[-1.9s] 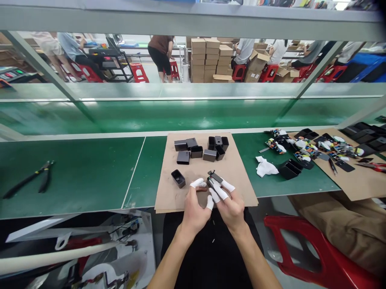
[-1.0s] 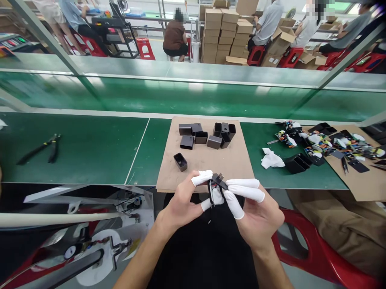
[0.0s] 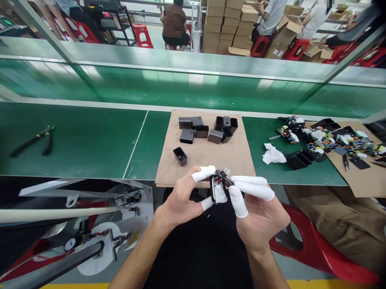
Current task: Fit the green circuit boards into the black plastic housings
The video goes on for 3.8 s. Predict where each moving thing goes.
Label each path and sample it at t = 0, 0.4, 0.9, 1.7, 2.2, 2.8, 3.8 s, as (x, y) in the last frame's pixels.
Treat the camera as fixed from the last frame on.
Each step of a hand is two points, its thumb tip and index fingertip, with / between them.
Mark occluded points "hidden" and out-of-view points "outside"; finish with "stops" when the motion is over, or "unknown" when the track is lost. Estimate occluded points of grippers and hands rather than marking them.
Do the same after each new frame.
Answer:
black housing with fitted board and plug cap: (218, 189) (217, 186) (217, 161) (222, 163) (241, 160) (240, 162) (224, 165)
left hand: (216, 196)/(217, 171) (215, 196)/(215, 170) (216, 174)/(215, 156) (209, 162)/(202, 149) (207, 160)/(201, 148) (207, 160)/(201, 149) (210, 162)/(204, 151)
right hand: (231, 188)/(237, 186) (231, 190)/(237, 184) (221, 171)/(221, 161) (223, 173)/(224, 163) (252, 166)/(243, 162) (251, 167)/(255, 158) (226, 178)/(226, 168)

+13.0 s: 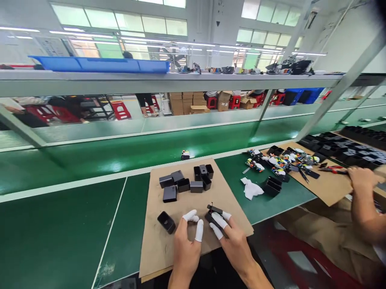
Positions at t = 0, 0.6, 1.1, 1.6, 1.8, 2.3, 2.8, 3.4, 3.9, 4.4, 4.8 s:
black housing with fitted board and plug cap: (212, 216) (203, 157) (177, 160) (154, 161) stops
black plastic housing: (166, 222) (166, 222) (166, 222) (166, 222) (166, 222) (166, 222) (178, 259) (198, 275) (195, 279) (194, 281) (195, 277)
green circuit board with white pad and black plug cap: (185, 155) (185, 155) (185, 155) (169, 161) (167, 151) (204, 200) (226, 219) (236, 274) (230, 269) (229, 269) (232, 260)
left hand: (200, 220)/(196, 214) (198, 223)/(198, 217) (194, 225)/(196, 221) (194, 229)/(195, 224) (195, 230)/(195, 224) (175, 232)/(155, 218) (188, 276)/(172, 244) outside/(193, 247) outside/(194, 248) stops
right hand: (217, 226)/(211, 213) (208, 163)/(215, 150) unknown

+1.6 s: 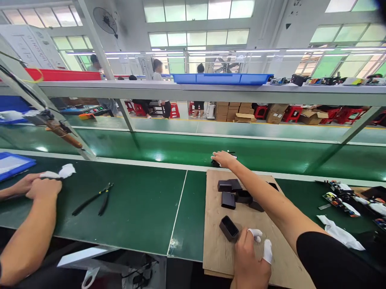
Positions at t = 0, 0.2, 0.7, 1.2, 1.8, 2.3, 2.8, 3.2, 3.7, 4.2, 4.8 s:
black plastic housing: (229, 229) (229, 229) (229, 229) (267, 269) outside outside outside outside outside outside outside
green circuit board with white pad and black plug cap: (215, 162) (218, 153) (254, 215) (287, 250) outside outside outside outside outside outside outside
left hand: (262, 243)/(263, 239) (264, 245)/(265, 240) (244, 237)/(223, 214) outside/(264, 251) outside/(300, 268) outside/(304, 270) outside/(303, 271) outside/(300, 270) outside/(302, 270) outside/(302, 270) outside/(299, 273)
right hand: (211, 163)/(210, 158) (215, 155)/(215, 151) (282, 221)/(266, 213) (334, 281)/(307, 240) outside outside outside outside/(332, 288) outside outside outside

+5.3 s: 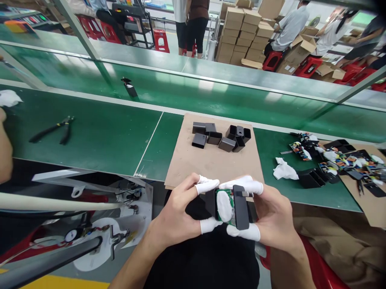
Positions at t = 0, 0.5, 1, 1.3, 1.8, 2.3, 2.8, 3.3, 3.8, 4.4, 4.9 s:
black plastic housing: (211, 203) (211, 203) (212, 203) (212, 203) (215, 200) (215, 195) (213, 189) (213, 186) (213, 183) (218, 169) (228, 167)
green circuit board with white pad and black plug cap: (228, 206) (226, 206) (224, 204) (222, 204) (222, 199) (221, 191) (212, 172) hidden hidden (214, 159) (231, 160)
left hand: (219, 218)/(223, 183) (219, 217)/(221, 184) (220, 217)/(222, 184) (220, 218)/(223, 186) (225, 219)/(222, 187) (225, 212)/(215, 177) (199, 179)/(204, 175) (216, 191)/(204, 184) (214, 189)/(202, 184) (217, 181)/(219, 167) (186, 155)/(181, 151)
right hand: (225, 230)/(230, 194) (224, 230)/(229, 193) (222, 228)/(226, 192) (219, 226)/(221, 191) (222, 207)/(222, 186) (221, 201)/(219, 178) (219, 206)/(222, 175) (218, 173)/(215, 172) (221, 168)/(215, 171) (214, 171)/(217, 164) (232, 172)/(232, 161)

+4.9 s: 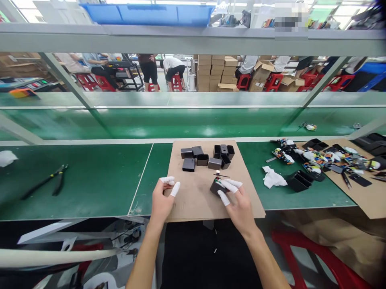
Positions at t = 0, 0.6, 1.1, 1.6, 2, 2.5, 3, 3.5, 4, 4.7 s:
black plastic housing: (218, 187) (233, 186) (239, 182) (240, 182) (254, 187) (252, 183) (238, 184) (232, 182) stops
green circuit board with white pad and black plug cap: (220, 180) (234, 183) (244, 184) (244, 181) (253, 174) (261, 174) (241, 183) (233, 179) (234, 181) (237, 184)
right hand: (223, 192)/(221, 181) (238, 195)/(234, 186) (244, 193)/(240, 182) (243, 189)/(244, 181) (260, 188)/(257, 184) (255, 189)/(258, 180) (240, 192)/(242, 181) (236, 192)/(235, 182) (235, 193)/(234, 183) (235, 193)/(242, 183)

